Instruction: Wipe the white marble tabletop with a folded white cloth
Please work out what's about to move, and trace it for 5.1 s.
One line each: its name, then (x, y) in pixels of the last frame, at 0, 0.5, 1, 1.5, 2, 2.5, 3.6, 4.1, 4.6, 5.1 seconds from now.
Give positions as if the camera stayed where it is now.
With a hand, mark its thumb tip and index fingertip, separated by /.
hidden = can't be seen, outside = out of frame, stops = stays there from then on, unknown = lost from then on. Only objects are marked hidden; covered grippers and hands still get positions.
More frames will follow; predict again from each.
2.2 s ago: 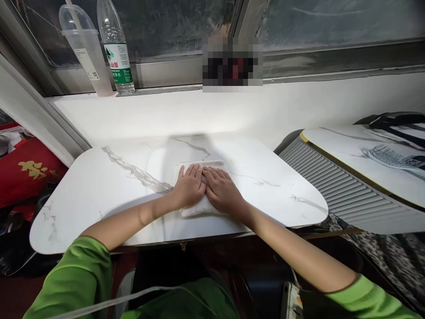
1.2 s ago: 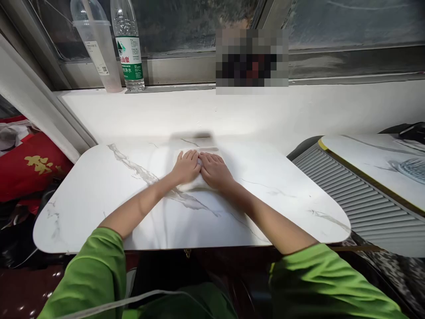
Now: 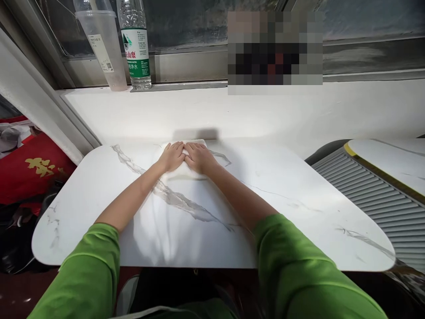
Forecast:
folded white cloth: (185, 159) (184, 165) (178, 218) (167, 191) (165, 159) (132, 214) (119, 158) (121, 195) (139, 188) (160, 170)
left hand: (182, 154)/(185, 146) (180, 162)/(184, 152) (175, 213)/(180, 193) (164, 187)/(169, 173) (162, 156)/(166, 148) (130, 206)/(139, 187) (117, 153)/(123, 146) (117, 195)/(124, 180) (135, 185)/(141, 170) (157, 166)/(160, 156)
right hand: (186, 156)/(182, 150) (185, 164)/(181, 155) (179, 216)/(175, 197) (168, 190)/(164, 178) (166, 157)/(164, 152) (131, 209)/(135, 191) (118, 155)/(120, 149) (120, 199)/(122, 184) (139, 188)/(136, 176) (161, 169)/(159, 160)

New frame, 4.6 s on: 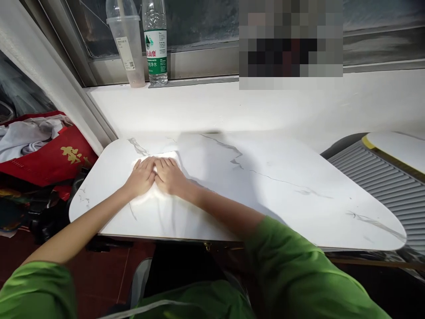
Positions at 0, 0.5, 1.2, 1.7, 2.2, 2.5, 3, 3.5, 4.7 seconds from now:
folded white cloth: (155, 175) (174, 159) (196, 198) (191, 156) (217, 206) (214, 186) (216, 151) (290, 195) (276, 144)
left hand: (152, 171)/(157, 159) (171, 156)/(173, 146) (196, 190)/(195, 173) (187, 152)/(190, 143) (218, 199)/(215, 179) (214, 178)/(213, 165) (214, 146)/(215, 139) (293, 189)/(282, 169) (277, 138)/(275, 131)
right hand: (156, 174)/(153, 164) (175, 158)/(172, 150) (200, 193)/(191, 180) (192, 154)/(187, 148) (221, 202)/(210, 185) (219, 182)/(209, 172) (218, 148)/(211, 142) (293, 190)/(278, 175) (281, 142)/(271, 134)

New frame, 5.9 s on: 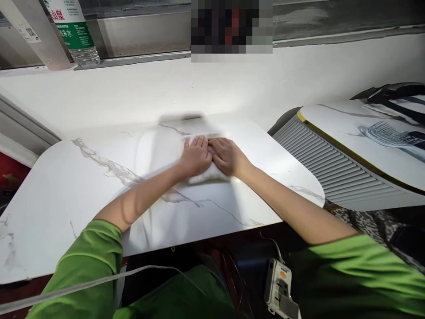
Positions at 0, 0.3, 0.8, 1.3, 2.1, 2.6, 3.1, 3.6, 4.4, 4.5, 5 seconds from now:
folded white cloth: (208, 158) (198, 136) (196, 155) (190, 208) (170, 151) (168, 204) (158, 176) (152, 149) (103, 227) (76, 236) (64, 181)
left hand: (208, 151)/(205, 139) (197, 129)/(197, 121) (194, 150)/(193, 138) (187, 200)/(189, 179) (167, 146)/(168, 136) (166, 195)/(170, 177) (153, 169)/(157, 156) (147, 144)/(150, 136) (95, 222)/(104, 198) (71, 229)/(83, 203) (59, 175)/(68, 163)
right hand: (211, 154)/(203, 145) (201, 131)/(193, 126) (198, 153)/(191, 143) (192, 204)/(183, 187) (172, 148)/(166, 141) (170, 200)/(164, 184) (159, 171)/(153, 163) (153, 145)/(147, 140) (97, 230)/(99, 204) (72, 238)/(76, 211) (59, 180)/(62, 169)

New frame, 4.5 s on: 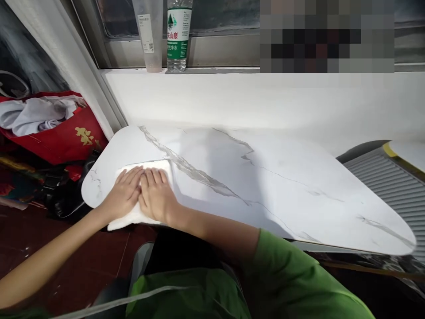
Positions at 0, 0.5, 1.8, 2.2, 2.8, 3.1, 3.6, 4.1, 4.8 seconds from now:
folded white cloth: (140, 192) (130, 151) (170, 172) (186, 136) (198, 184) (208, 189) (208, 138) (219, 166) (229, 153)
left hand: (139, 186)/(146, 171) (128, 146)/(134, 140) (169, 168)/(171, 156) (183, 131)/(187, 125) (198, 178)/(199, 163) (206, 180)/(210, 167) (205, 132)/(209, 126) (218, 159)/(221, 148) (229, 146)/(230, 137)
right hand: (139, 192)/(142, 174) (129, 149)/(130, 143) (170, 173)/(167, 163) (186, 133)/(184, 127) (202, 182)/(195, 168) (211, 185)/(203, 172) (210, 135)/(203, 128) (221, 162)/(220, 150) (234, 145)/(229, 138)

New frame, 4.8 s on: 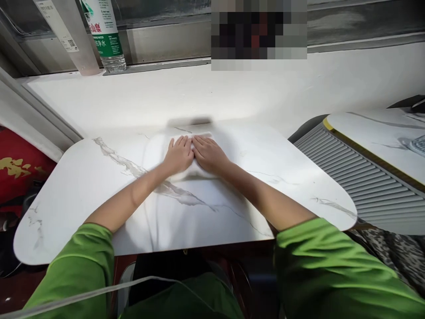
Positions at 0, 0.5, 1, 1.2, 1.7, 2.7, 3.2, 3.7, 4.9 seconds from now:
folded white cloth: (193, 156) (193, 145) (269, 198) (286, 186) (256, 134) (246, 200) (230, 147) (225, 137) (205, 145)
left hand: (190, 150)/(191, 139) (191, 141)/(192, 132) (273, 193)/(262, 171) (287, 181)/(277, 159) (258, 127)/(257, 120) (254, 194)/(247, 173) (234, 139)/(232, 130) (227, 130)/(226, 122) (205, 139)/(205, 131)
right hand: (195, 148)/(190, 140) (196, 141)/(192, 133) (276, 193)/(259, 172) (294, 180)/(273, 159) (263, 126)/(253, 122) (260, 196)/(246, 175) (238, 142)/(228, 133) (232, 131)/(223, 125) (210, 139)/(201, 133)

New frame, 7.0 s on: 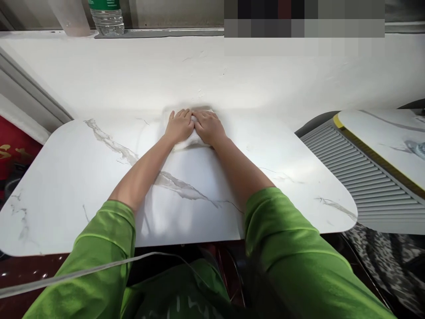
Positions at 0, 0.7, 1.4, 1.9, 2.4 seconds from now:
folded white cloth: (193, 128) (184, 203) (171, 131) (171, 136) (154, 211)
left hand: (190, 120)/(192, 113) (183, 193)/(187, 172) (168, 123)/(171, 121) (165, 130)/(168, 121) (152, 203)/(157, 181)
right hand: (196, 120)/(190, 116) (188, 199)/(181, 178) (173, 122)/(167, 121) (173, 130)/(167, 124) (158, 205)/(151, 184)

